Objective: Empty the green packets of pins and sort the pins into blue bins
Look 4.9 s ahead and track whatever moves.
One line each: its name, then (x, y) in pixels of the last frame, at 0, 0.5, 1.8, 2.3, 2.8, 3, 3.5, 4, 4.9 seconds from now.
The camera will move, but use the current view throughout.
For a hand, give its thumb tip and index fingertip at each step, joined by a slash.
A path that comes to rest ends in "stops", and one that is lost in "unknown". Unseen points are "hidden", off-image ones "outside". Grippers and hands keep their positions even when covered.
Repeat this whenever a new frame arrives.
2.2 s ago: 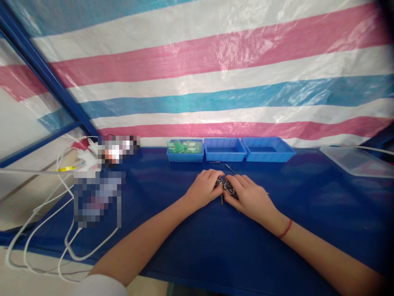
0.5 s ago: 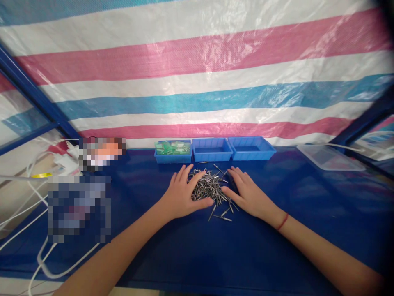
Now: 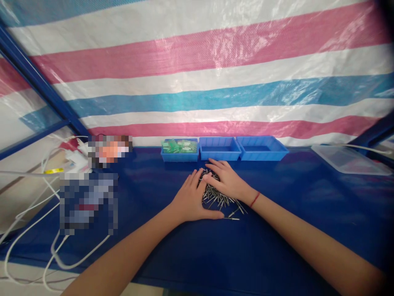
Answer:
pile of metal pins: (215, 192) (213, 191) (222, 190) (226, 193) (219, 189) (218, 188) stops
left hand: (225, 220)/(211, 174) (222, 217)/(214, 174) (221, 195)/(221, 177) (232, 237)/(231, 184) (221, 197)/(217, 171) (217, 190)/(218, 173) (221, 198)/(214, 173) (226, 195)/(219, 170) (213, 178)/(214, 165)
right hand: (205, 178)/(204, 167) (212, 187)/(209, 174) (224, 197)/(219, 189) (241, 225)/(240, 181) (216, 205)/(214, 171) (214, 198)/(213, 174) (222, 196)/(217, 173) (216, 205)/(216, 168) (219, 207)/(218, 171)

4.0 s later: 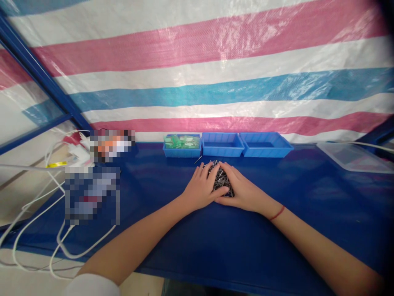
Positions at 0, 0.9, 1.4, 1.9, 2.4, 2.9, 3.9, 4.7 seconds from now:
thin metal pin: hidden hidden hidden (228, 177) (228, 179) (228, 159) (219, 148) (219, 148)
left hand: (228, 190)/(221, 165) (215, 173)/(216, 161) (212, 172)/(216, 163) (224, 179)/(225, 179) (226, 182)/(227, 180) (217, 174)/(219, 160) (190, 160)/(194, 150) (191, 163)/(195, 152)
right hand: (217, 200)/(218, 163) (220, 202)/(220, 166) (228, 183)/(223, 180) (231, 181)/(230, 181) (232, 181)/(228, 178) (232, 164)/(230, 163) (245, 146)/(245, 141) (242, 157)/(240, 155)

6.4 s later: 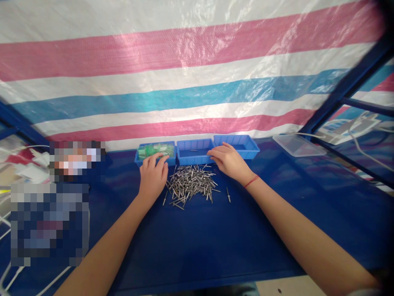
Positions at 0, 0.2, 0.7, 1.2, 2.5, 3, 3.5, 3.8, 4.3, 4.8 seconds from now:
thin metal pin: hidden hidden hidden hidden hidden hidden (193, 179) (193, 179) (199, 152) (197, 152)
left hand: (167, 165)/(169, 157) (166, 164)/(169, 158) (165, 164)/(170, 158) (166, 166)/(171, 157) (193, 201)/(197, 179) (189, 186)/(192, 176) (191, 183)/(191, 181) (190, 182)/(192, 181) (185, 179)/(188, 168) (177, 210)/(179, 208)
right hand: (213, 157)/(206, 156) (212, 158)/(206, 156) (218, 157)/(219, 148) (212, 158)/(210, 153) (208, 191)/(204, 186) (197, 184)/(197, 186) (196, 181)/(193, 183) (196, 181)/(193, 180) (203, 154)/(200, 154) (198, 183)/(199, 184)

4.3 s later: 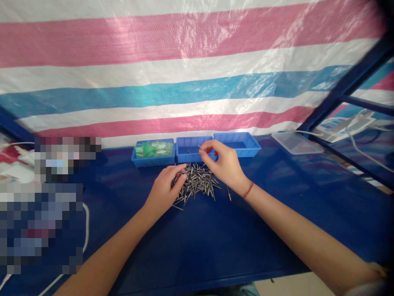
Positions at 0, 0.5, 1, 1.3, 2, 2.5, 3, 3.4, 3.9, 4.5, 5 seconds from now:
thin metal pin: hidden hidden hidden hidden (193, 181) (190, 174) (191, 177) (192, 178) (200, 147) stops
thin metal pin: (178, 207) (177, 208) (176, 210) (176, 210) (176, 210) (176, 210) (176, 210) (176, 210) (176, 210) (169, 203) (180, 172)
left hand: (185, 178)/(187, 167) (177, 210)/(178, 208) (183, 184)/(183, 188) (182, 182)/(186, 181) (179, 185)/(181, 185) (186, 178)/(188, 177) (192, 182)/(192, 180) (190, 182)/(188, 181) (174, 199)/(167, 206) (166, 209)/(162, 219) (181, 175)/(176, 179)
right hand: (203, 153)/(200, 152) (198, 182)/(198, 183) (201, 180)/(203, 183) (198, 183)/(200, 182) (195, 184)/(194, 187) (195, 180)/(193, 178) (198, 180)/(195, 180) (194, 183)/(188, 184) (205, 147)/(205, 144) (211, 162)/(208, 164) (201, 172)/(198, 169)

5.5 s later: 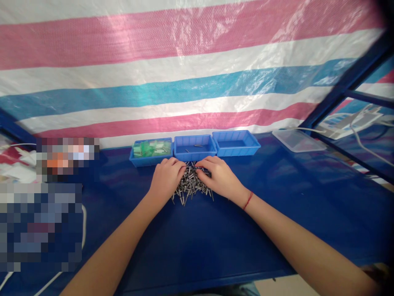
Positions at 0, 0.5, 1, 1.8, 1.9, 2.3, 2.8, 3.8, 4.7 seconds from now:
thin metal pin: hidden (196, 168) (195, 169) (199, 148) (199, 148) hidden hidden hidden hidden
thin metal pin: hidden hidden hidden hidden hidden hidden (194, 174) (192, 169) (201, 149)
left hand: (184, 167)/(186, 167) (198, 175)/(197, 173) (193, 173)/(193, 171) (180, 176)/(184, 176) (178, 178)/(183, 178) (176, 179)/(180, 178) (176, 180)/(182, 179) (190, 170)/(189, 169) (183, 171)/(190, 169)
right hand: (199, 171)/(195, 169) (197, 170)/(197, 172) (200, 172)/(193, 171) (209, 155)/(206, 151) (207, 161)/(202, 159) (200, 174)/(195, 176) (198, 177)/(195, 179) (193, 175)/(193, 173) (210, 152)/(206, 146)

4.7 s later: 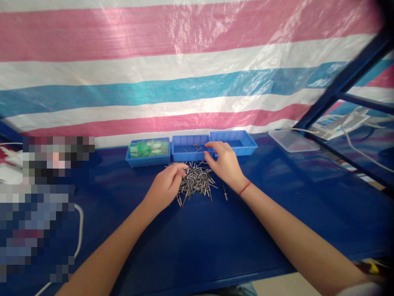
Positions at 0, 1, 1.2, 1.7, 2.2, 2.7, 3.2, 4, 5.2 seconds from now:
thin metal pin: hidden (196, 169) (193, 166) (190, 171) (192, 168) (199, 149) hidden hidden hidden
thin metal pin: hidden hidden hidden hidden hidden hidden (206, 168) (191, 175) (192, 172)
left hand: (181, 172)/(188, 170) (187, 183)/(189, 180) (190, 179)/(191, 169) (192, 177)/(192, 179) (191, 175)/(186, 162) (183, 186)/(188, 187) (185, 186)/(188, 185) (188, 175)/(190, 176) (188, 173)/(191, 175)
right hand: (208, 152)/(204, 147) (199, 169)/(197, 172) (197, 167)/(194, 168) (193, 175)/(192, 173) (196, 168)/(193, 172) (212, 150)/(210, 155) (207, 168)/(209, 172) (193, 181)/(191, 188) (194, 180)/(194, 173)

